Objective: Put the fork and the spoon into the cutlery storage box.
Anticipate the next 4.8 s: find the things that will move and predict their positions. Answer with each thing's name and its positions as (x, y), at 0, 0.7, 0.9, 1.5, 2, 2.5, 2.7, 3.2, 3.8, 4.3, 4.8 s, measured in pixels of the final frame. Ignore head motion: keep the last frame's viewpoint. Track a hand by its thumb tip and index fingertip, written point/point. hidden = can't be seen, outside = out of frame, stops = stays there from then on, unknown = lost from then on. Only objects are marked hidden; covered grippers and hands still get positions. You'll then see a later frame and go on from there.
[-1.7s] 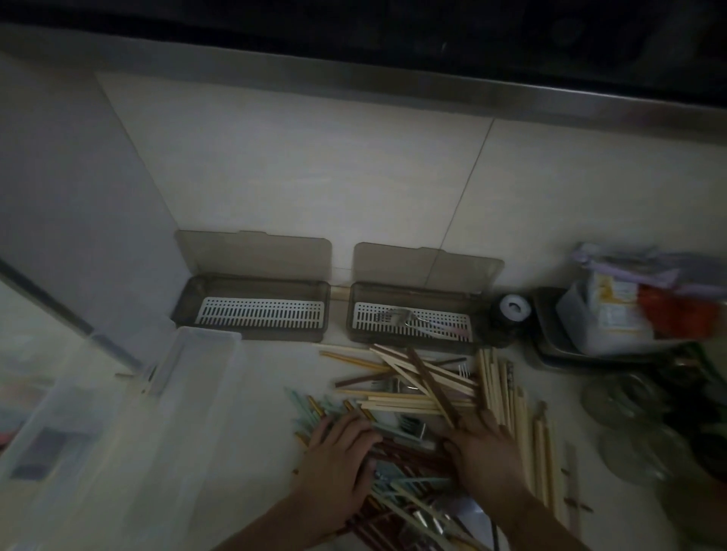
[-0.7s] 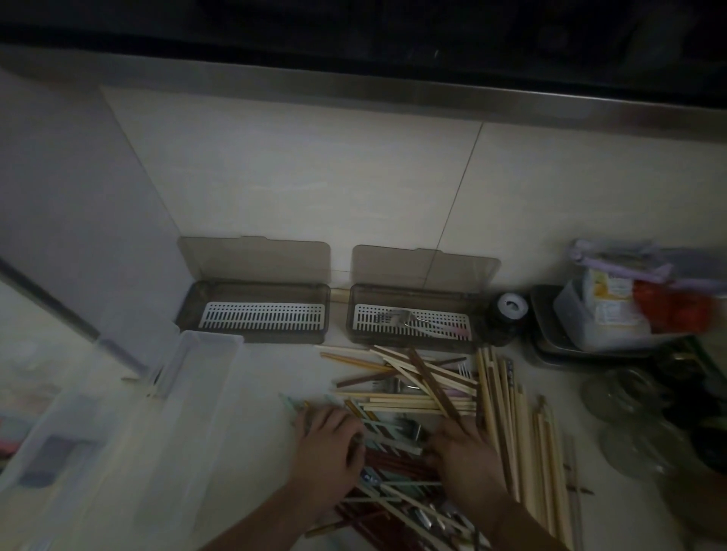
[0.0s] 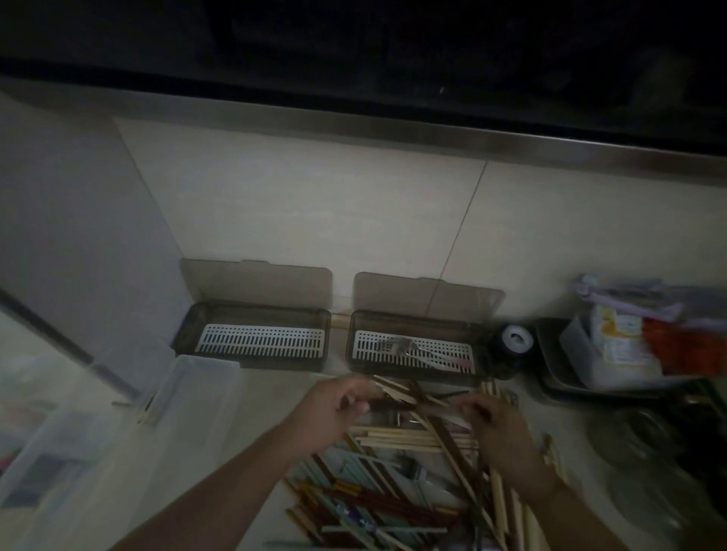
metal fork: (411, 400) (423, 353) (418, 358) (418, 358) hidden hidden hidden hidden hidden hidden hidden
metal fork: (429, 477) (429, 477) (429, 477) (427, 481) (433, 387) (413, 343) (416, 345) (418, 351) (408, 361) (416, 358) (425, 359)
pile of colorful chopsticks: (369, 500) (369, 500) (369, 500) (369, 500) (369, 500) (369, 500) (369, 500) (369, 500) (369, 500) (369, 500) (385, 550)
left hand: (369, 401)/(377, 389) (371, 400)/(370, 355) (374, 420)/(373, 367) (381, 468)/(389, 438) (366, 391)/(367, 345) (368, 389)/(368, 345) (371, 391)/(367, 346) (369, 397)/(367, 347) (371, 394)/(367, 346) (366, 398)/(366, 347) (397, 533)/(400, 511)
right hand: (464, 412)/(451, 411) (447, 357)/(440, 358) (457, 368)/(456, 350) (430, 519)/(444, 503) (430, 403)/(434, 408) (437, 346)/(423, 341) (427, 349)/(420, 337) (447, 360)/(446, 363) (418, 358)/(423, 369) (431, 372)/(436, 366) (450, 540)/(439, 520)

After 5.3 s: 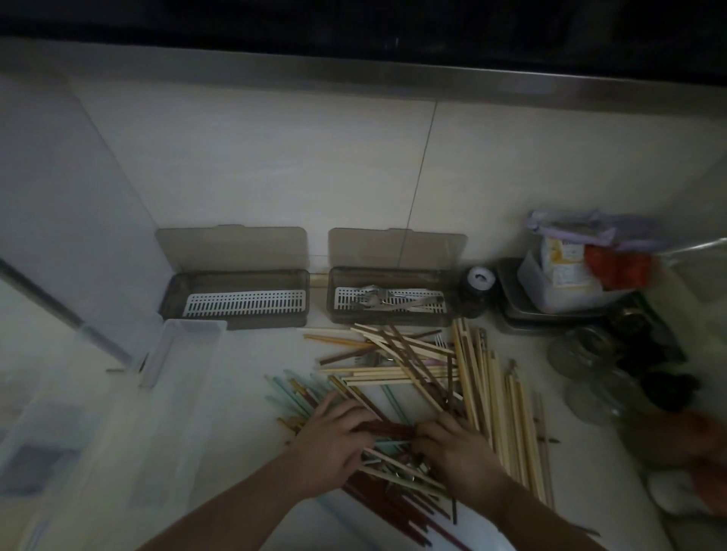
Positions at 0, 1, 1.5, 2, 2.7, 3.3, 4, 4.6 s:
metal fork: hidden hidden (422, 388) (409, 297) (397, 300) hidden hidden hidden
metal fork: hidden hidden hidden hidden hidden hidden (410, 447) (405, 335)
pile of colorful chopsticks: (375, 454) (372, 448) (375, 438) (370, 438) (370, 438) (369, 456) (366, 454) (365, 433)
left hand: (360, 454)/(368, 453) (369, 440)/(370, 423) (377, 412)/(368, 424) (357, 343)/(342, 304) (368, 393)/(376, 381) (355, 457)/(354, 454) (348, 463)/(358, 460) (379, 382)/(386, 385)
right hand: (423, 467)/(415, 457) (411, 440)/(400, 427) (442, 402)/(434, 389) (440, 305)/(422, 300) (426, 413)/(422, 410) (435, 460)/(420, 448) (425, 447)/(424, 439) (405, 344)/(403, 351)

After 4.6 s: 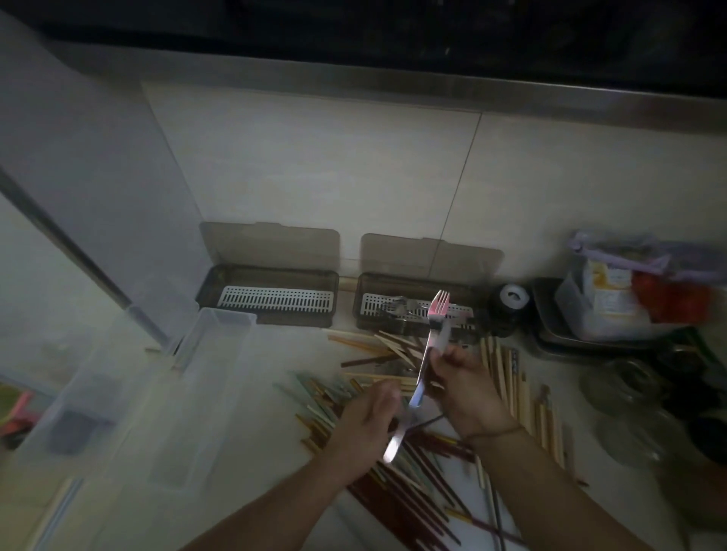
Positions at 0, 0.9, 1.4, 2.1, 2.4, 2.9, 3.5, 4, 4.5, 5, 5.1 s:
metal fork: (429, 347) (444, 291) (420, 318) hidden hidden hidden hidden hidden hidden hidden hidden
metal utensil: (403, 427) (383, 386) (383, 391) (442, 286) (425, 311) (425, 311) hidden hidden hidden hidden hidden
metal fork: hidden hidden hidden hidden hidden (410, 367) (402, 369) (408, 302) (425, 313) (425, 312) hidden
left hand: (398, 390)/(406, 395) (374, 420)/(373, 436) (375, 416)/(384, 427) (391, 337)/(382, 301) (384, 342)/(373, 305) (389, 417)/(383, 391) (380, 408)/(384, 380) (356, 357)/(362, 316) (360, 349)/(363, 307) (426, 426)/(442, 383) (446, 438)/(463, 392)
right hand: (428, 356)/(425, 363) (456, 308)/(447, 305) (438, 315)/(429, 316) (460, 306)/(451, 298) (445, 319)/(432, 314) (432, 399)/(425, 382) (422, 392)/(411, 379) (413, 307)/(410, 312) (454, 321)/(441, 318) (483, 485)/(480, 460) (486, 481)/(485, 458)

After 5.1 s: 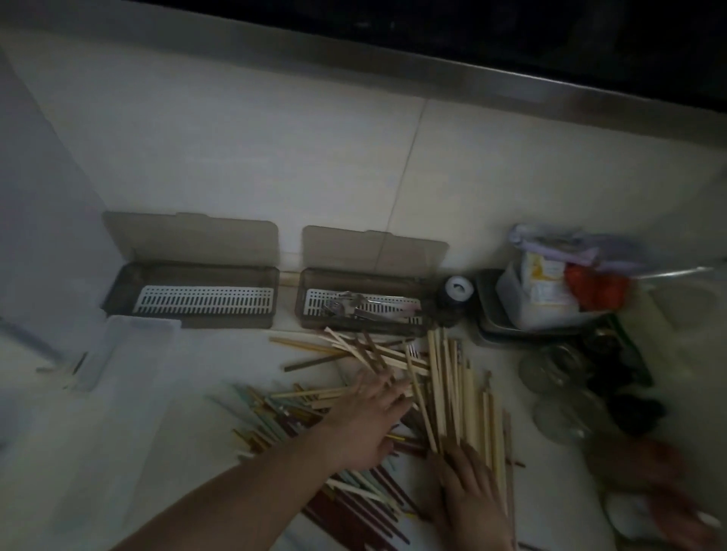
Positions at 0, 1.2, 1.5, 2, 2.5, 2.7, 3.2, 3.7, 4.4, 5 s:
metal fork: hidden (429, 427) (429, 427) (411, 431) (400, 314) (378, 307) (376, 311) (376, 311) (376, 311) hidden
metal fork: (415, 358) (415, 358) (415, 358) (415, 358) (415, 358) (415, 358) (415, 358) (424, 373) (442, 409) (399, 305)
bunch of wooden chopsticks: (468, 415) (540, 433) (542, 432) (494, 403) stops
left hand: (394, 438)/(411, 390) (349, 458)/(348, 431) (337, 461)/(337, 430) (330, 458)/(335, 431) (332, 466)/(335, 434) (331, 475)/(334, 439) (332, 465)/(335, 430) stops
right hand: (434, 479)/(433, 453) (461, 455)/(461, 442) (452, 441)/(447, 429) (429, 438)/(420, 432) (411, 329)/(401, 317) (400, 316)/(379, 305) (424, 304)/(414, 303) (432, 397)/(430, 404) (460, 419)/(455, 421) (420, 305)/(416, 305)

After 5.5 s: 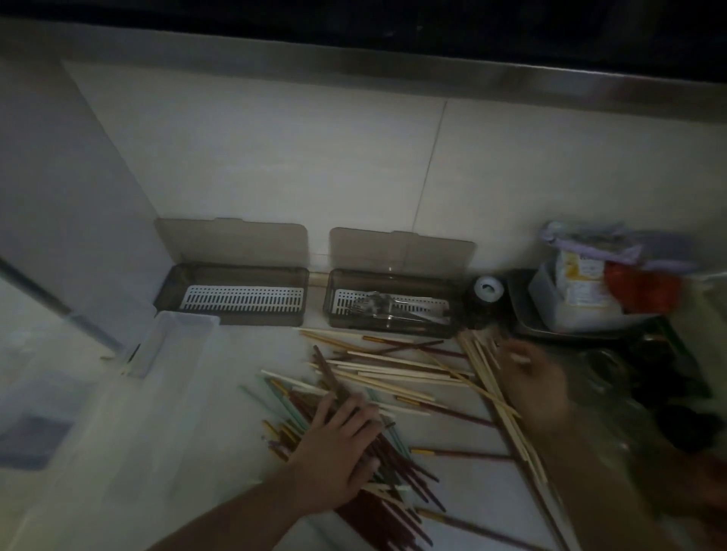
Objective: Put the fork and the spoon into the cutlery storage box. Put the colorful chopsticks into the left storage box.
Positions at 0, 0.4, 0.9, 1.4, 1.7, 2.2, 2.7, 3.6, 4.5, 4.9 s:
mint green chopstick: hidden hidden hidden hidden hidden hidden (268, 465) (223, 336) (203, 376) (203, 376)
pile of colorful chopsticks: (352, 466) (354, 465) (342, 470) (325, 478) (319, 470) (309, 467) (275, 457) (226, 440) (225, 433) (232, 429)
left hand: (377, 462)/(380, 430) (390, 503)/(387, 457) (359, 515)/(360, 460) (328, 510)/(334, 468) (327, 507)/(335, 464) (310, 504)/(317, 480) (285, 479)/(299, 452) (267, 445)/(272, 432) (278, 438)/(287, 409) (277, 432)/(287, 420)
right hand: (498, 353)/(497, 351) (484, 536)/(502, 500) (494, 504)/(510, 479) (392, 489)/(393, 463) (362, 474)/(363, 467) (355, 448)/(354, 442) (350, 442)/(348, 442) (306, 363)/(298, 363) (307, 407)/(307, 400) (313, 409)/(312, 405)

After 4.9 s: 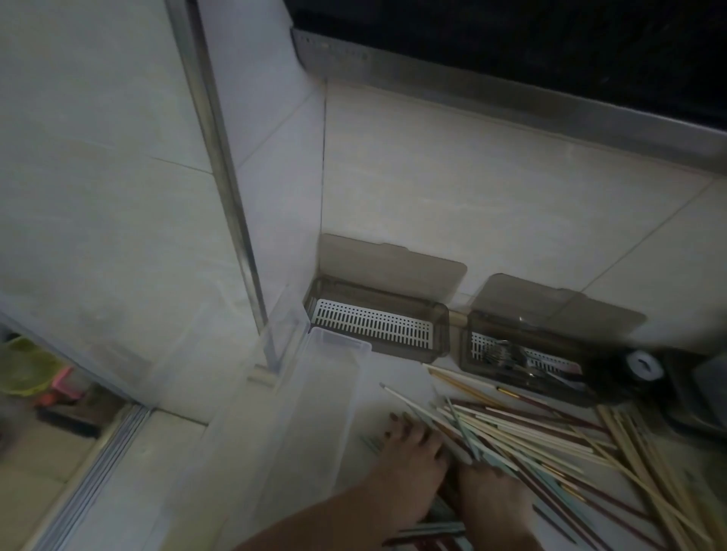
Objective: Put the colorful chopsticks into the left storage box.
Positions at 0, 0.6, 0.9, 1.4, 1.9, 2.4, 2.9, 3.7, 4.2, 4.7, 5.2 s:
dark red gold-tipped chopstick: (451, 471) (471, 346) (425, 327) (374, 335) stops
dark red gold-tipped chopstick: hidden hidden hidden hidden hidden hidden (457, 474) (496, 473) (442, 323) (401, 342) (377, 326)
pile of colorful chopsticks: (454, 494) (431, 485) (431, 485) (431, 485) (431, 485) (431, 485) (431, 485) (431, 485) (431, 485) (431, 485) (422, 502)
left hand: (423, 482)/(421, 467) (458, 425)/(451, 406) (393, 378)/(377, 335) (392, 373)/(377, 329) (391, 375)/(383, 330) (391, 376)/(382, 334) (390, 377)/(383, 331) (388, 379)/(383, 331) stops
right hand: (465, 466)/(454, 457) (466, 375)/(468, 370) (419, 332)/(418, 323) (372, 332)/(372, 331) (473, 409)/(466, 401) (446, 483)/(447, 475) (448, 458)/(452, 461) (483, 424)/(477, 436) (461, 345)/(456, 333) (432, 341)/(417, 331) (407, 469)/(404, 468)

